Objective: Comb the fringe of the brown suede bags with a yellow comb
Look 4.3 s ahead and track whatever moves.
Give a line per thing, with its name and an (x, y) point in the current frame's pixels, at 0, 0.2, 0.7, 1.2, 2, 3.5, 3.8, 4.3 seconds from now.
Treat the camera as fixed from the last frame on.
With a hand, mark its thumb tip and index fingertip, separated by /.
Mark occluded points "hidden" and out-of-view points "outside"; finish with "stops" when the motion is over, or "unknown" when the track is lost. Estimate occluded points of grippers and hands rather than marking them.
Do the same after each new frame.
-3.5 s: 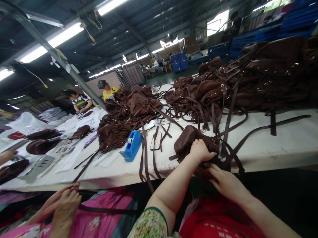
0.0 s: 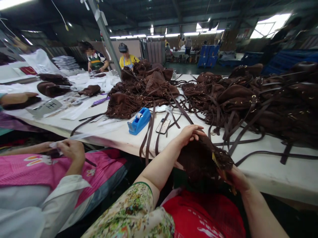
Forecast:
yellow wide-tooth comb: (223, 171) (222, 166) (221, 168) (220, 172) (205, 174) (199, 167) (202, 183) (199, 173)
brown suede fringed bag: (203, 156) (203, 158) (202, 161) (196, 153) (194, 148) (185, 149) (184, 150) (182, 148)
left hand: (199, 128)/(205, 130) (214, 142)/(219, 147) (225, 154)/(217, 155) (206, 138)/(203, 142) (208, 163)/(204, 148) (193, 141)/(202, 141) (193, 146)/(200, 149) (203, 157)/(192, 156)
right hand: (221, 164)/(219, 169) (222, 165)/(222, 171) (214, 171)/(214, 169) (213, 176)/(214, 174) (200, 178)/(201, 175) (197, 165)/(203, 174) (198, 173)/(206, 187) (200, 166)/(200, 177)

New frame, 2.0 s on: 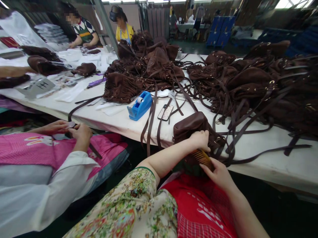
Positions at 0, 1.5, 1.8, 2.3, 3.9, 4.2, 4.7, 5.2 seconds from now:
yellow wide-tooth comb: (207, 162) (201, 154) (204, 169) (201, 161) (234, 140) (209, 145) (210, 146) (197, 137)
brown suede fringed bag: (197, 136) (188, 137) (187, 138) (185, 135) (193, 139) (187, 138) stops
left hand: (210, 151)/(207, 137) (198, 129)/(207, 129) (197, 134)/(205, 138) (207, 145)/(195, 144) (193, 146)/(204, 134) (195, 139)/(196, 139) (190, 135)/(193, 136) (192, 139)/(196, 138)
right hand: (202, 165)/(202, 162) (200, 153)/(204, 161) (200, 161)/(206, 173) (203, 155)/(202, 164) (222, 139)/(228, 139) (210, 138)/(206, 139) (213, 138)/(209, 139) (196, 139)/(194, 143)

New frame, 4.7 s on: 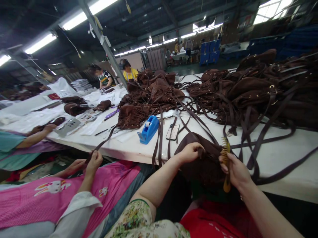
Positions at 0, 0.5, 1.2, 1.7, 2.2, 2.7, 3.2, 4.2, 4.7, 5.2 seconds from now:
yellow wide-tooth comb: (227, 163) (209, 154) (215, 172) (224, 168) (221, 171) (240, 155) (214, 167) (243, 166) (271, 164) (250, 181)
brown suede fringed bag: (200, 158) (199, 156) (201, 165) (201, 161) (203, 160) (203, 157) (203, 157) (205, 158) (206, 153) (206, 154)
left hand: (201, 152)/(205, 152) (204, 157)/(207, 155) (206, 151)/(211, 153) (212, 151)/(218, 154) (217, 157)/(215, 158) (207, 140)/(214, 152) (188, 132)/(199, 133) (232, 156)/(233, 159) (223, 146)/(223, 146) (209, 134)/(214, 137)
right hand: (226, 153)/(223, 154) (209, 156)/(208, 161) (212, 165)/(214, 176) (222, 159)/(220, 164) (212, 179)/(211, 175) (236, 155)/(239, 163) (212, 173)/(219, 178) (234, 154)/(240, 169) (262, 167)/(268, 164) (240, 185)/(242, 186)

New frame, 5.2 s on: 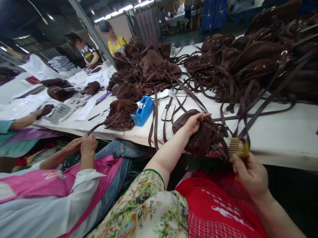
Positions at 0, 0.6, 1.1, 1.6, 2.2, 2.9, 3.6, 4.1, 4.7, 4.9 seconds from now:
yellow wide-tooth comb: (239, 155) (204, 155) (216, 148) (203, 161) (215, 146) (218, 169) (216, 130) (205, 164) (207, 182) (220, 147)
left hand: (205, 112)/(210, 116) (198, 110)/(205, 114) (207, 113)/(208, 117) (210, 117)/(213, 123) (217, 132)/(218, 133) (224, 130)/(221, 130) (202, 116)/(207, 121) (211, 125)/(212, 125) (214, 129)/(213, 131) (206, 119)/(206, 114)
right hand: (229, 158)/(231, 159) (203, 158)/(207, 162) (215, 153)/(216, 153) (200, 164)/(204, 167) (207, 149)/(207, 149) (212, 167)/(210, 162) (215, 134)/(220, 139) (204, 167)/(210, 172) (207, 180)/(212, 180) (217, 143)/(218, 153)

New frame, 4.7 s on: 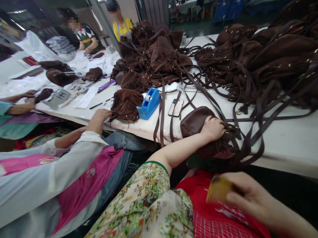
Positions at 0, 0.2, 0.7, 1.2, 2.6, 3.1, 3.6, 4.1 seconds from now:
yellow wide-tooth comb: (224, 189) (236, 151) (199, 178) (197, 156) (205, 162) (216, 145) (215, 133) (208, 144)
brown suede fringed bag: (208, 132) (206, 135) (208, 134) (208, 135) (207, 134) (207, 140) (207, 134) (208, 133)
left hand: (226, 130)/(224, 133) (218, 119)/(218, 114) (205, 120)/(207, 112) (207, 121)/(207, 111) (200, 121)/(205, 114) (206, 125)/(203, 130) (197, 106)/(208, 117) (200, 109)/(209, 119)
right hand: (225, 187)/(227, 187) (233, 147)/(233, 157) (201, 181)/(204, 183) (200, 157)/(202, 158) (200, 164)/(206, 169) (213, 143)/(215, 151) (215, 136)/(217, 141) (208, 150)/(213, 155)

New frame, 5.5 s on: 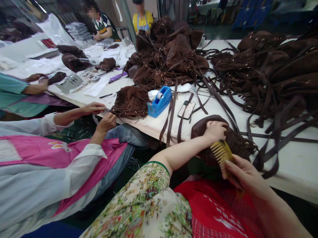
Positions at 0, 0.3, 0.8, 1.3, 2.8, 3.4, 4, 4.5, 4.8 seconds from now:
yellow wide-tooth comb: (228, 165) (217, 156) (208, 159) (215, 171) (255, 148) (220, 167) (233, 159) (238, 151) (213, 169)
brown suede fringed bag: (220, 141) (221, 141) (221, 141) (221, 141) (225, 137) (227, 137) (228, 136) (228, 138) (228, 139)
left hand: (225, 134)/(225, 134) (229, 134)/(224, 133) (229, 134)/(224, 134) (230, 137)/(226, 140) (226, 112)/(234, 125) (225, 113)/(232, 124) (242, 144)/(226, 146) (227, 121)/(231, 132) (220, 119)/(227, 125)
right hand: (226, 157)/(224, 164) (219, 161)/(221, 163) (210, 164)/(213, 166) (212, 169)/(213, 174) (252, 146)/(248, 152) (217, 171)/(219, 174) (227, 160)/(226, 161) (233, 156)/(235, 162) (211, 171)/(214, 174)

